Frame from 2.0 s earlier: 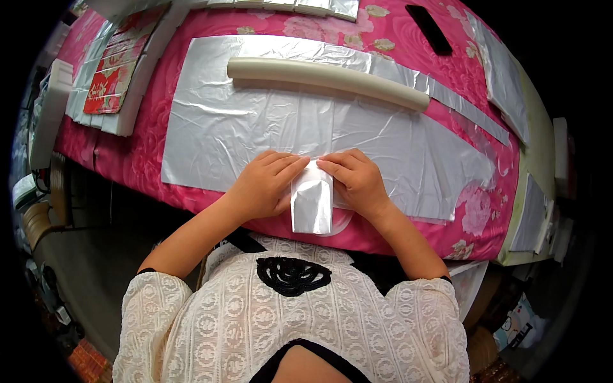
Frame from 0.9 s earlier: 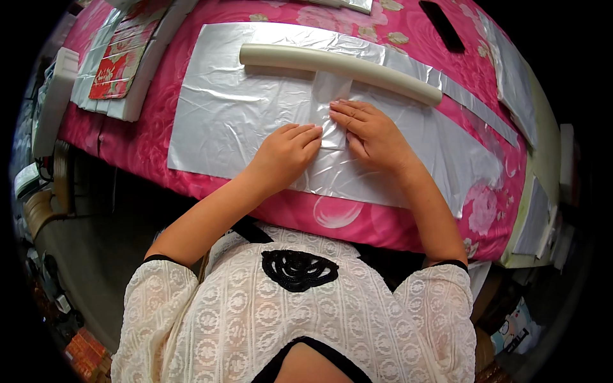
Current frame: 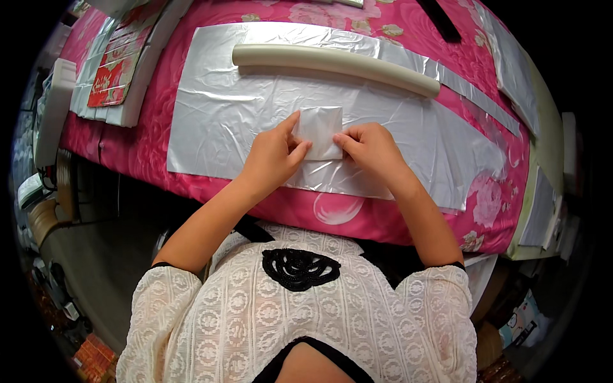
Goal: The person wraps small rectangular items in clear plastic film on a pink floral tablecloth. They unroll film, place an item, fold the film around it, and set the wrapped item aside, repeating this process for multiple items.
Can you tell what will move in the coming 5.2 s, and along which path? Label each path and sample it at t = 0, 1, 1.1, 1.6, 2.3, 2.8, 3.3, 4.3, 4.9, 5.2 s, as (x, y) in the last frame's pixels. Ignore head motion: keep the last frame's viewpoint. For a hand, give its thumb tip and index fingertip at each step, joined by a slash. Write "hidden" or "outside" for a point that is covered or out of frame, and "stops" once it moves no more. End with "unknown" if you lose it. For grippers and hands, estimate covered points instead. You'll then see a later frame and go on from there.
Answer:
white plastic tube: (338, 61) (338, 61) (338, 61) (338, 61) (338, 61) (338, 61) (338, 61) (348, 73) (349, 72) (354, 71)
folded translucent plastic bag: (321, 133) (319, 133) (321, 132) (343, 53) outside outside stops
left hand: (306, 147)/(300, 117) (328, 176)/(306, 112) (289, 185)/(285, 152) (241, 216)/(243, 215) (247, 163)/(248, 136) (258, 159)/(262, 133) (264, 151)/(273, 120) (340, 2)/outside outside outside
right hand: (338, 139)/(342, 150) (340, 153)/(352, 133) (313, 148)/(322, 115) (229, 214)/(226, 182) outside/(368, 4) (344, 16)/(364, 19) (348, 17)/(368, 10) (391, 105)/(405, 76) stops

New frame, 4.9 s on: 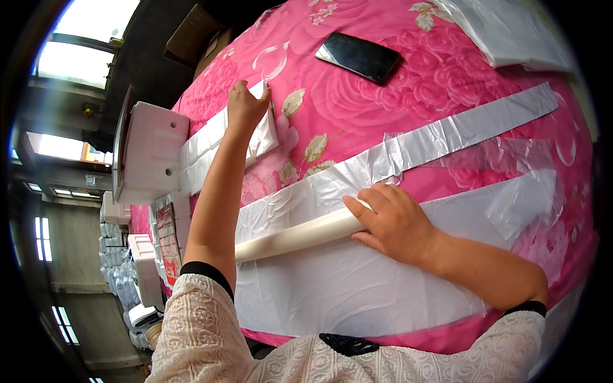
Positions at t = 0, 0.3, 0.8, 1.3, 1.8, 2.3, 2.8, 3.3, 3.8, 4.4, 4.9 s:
white plastic tube: (292, 240) (296, 237) (295, 237) (307, 229) (342, 275) (364, 281) (353, 297) (373, 274) (384, 277) (387, 274) (376, 280)
translucent plastic bag: (311, 268) (311, 268) (311, 268) (311, 268) (311, 268) (311, 268) (379, 255) (320, 242) (313, 238) (303, 272) (328, 249)
left hand: (270, 89)/(246, 82) (271, 94)/(249, 83) (273, 92)/(245, 85) (296, 236)/(294, 210) (363, 305)/(346, 265) (381, 320)/(378, 278) (337, 321)/(354, 308) (243, 282)/(246, 285) (205, 274)/(203, 265) (373, 299)/(362, 263) (376, 302)/(362, 263)
right hand: (359, 236)/(350, 201) (361, 236)/(352, 200) (361, 236)/(351, 201) (372, 217)/(370, 195) (393, 304)/(390, 271) (552, 182)/(561, 168) (344, 347)/(344, 331) (378, 352)/(405, 347) (389, 354)/(410, 346) (391, 353)/(412, 345) (356, 204)/(366, 208)

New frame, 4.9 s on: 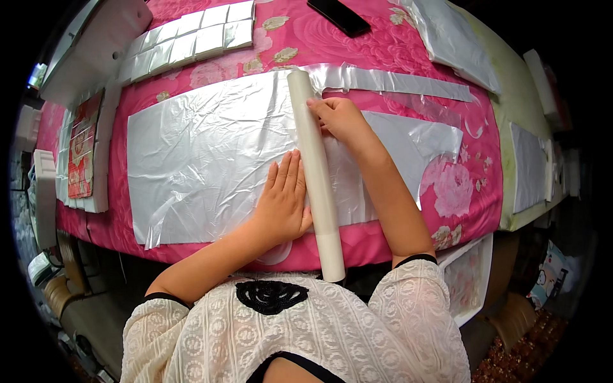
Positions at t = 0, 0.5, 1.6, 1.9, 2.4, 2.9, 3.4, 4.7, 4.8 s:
white plastic tube: (315, 172) (315, 172) (315, 172) (320, 169) (196, 198) (194, 192) (194, 194) (142, 204) (145, 203)
translucent plastic bag: (259, 153) (275, 149) (229, 156) (229, 156) (212, 154) (214, 150) (212, 148) (167, 168) (175, 163)
right hand: (308, 102)/(309, 114) (455, 72)/(447, 64) (168, 224)/(146, 190) (324, 207)/(317, 163) (193, 258)/(178, 230) (203, 244)/(181, 218) (198, 245)/(177, 219) (116, 185)/(124, 158) (112, 175)/(124, 158)

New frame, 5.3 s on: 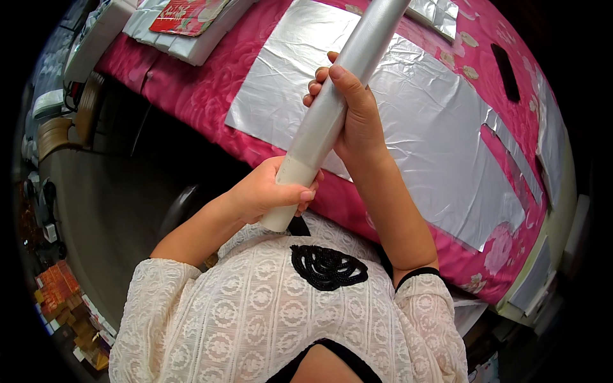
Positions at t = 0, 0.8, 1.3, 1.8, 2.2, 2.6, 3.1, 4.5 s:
white plastic tube: (340, 88) (337, 144) (321, 159) (308, 185) (370, 186) (388, 151) (395, 150) (435, 79)
translucent plastic bag: (351, 69) (344, 124) (335, 139) (425, 134) (387, 135) (387, 129) (388, 130) (366, 174)
left hand: (314, 197)/(319, 180) (294, 189)/(300, 187) (282, 210)/(285, 202) (256, 213)/(265, 212) (311, 186)/(324, 158) (347, 224)/(378, 182) (344, 234)/(372, 186) (343, 222)/(358, 212)
right hand: (336, 66)/(331, 55) (400, 76)/(396, 74) (401, 104)/(400, 111) (492, 117)/(489, 120) (456, 97)/(452, 101) (437, 86)/(435, 89) (402, 169)/(408, 138) (395, 189)/(383, 164)

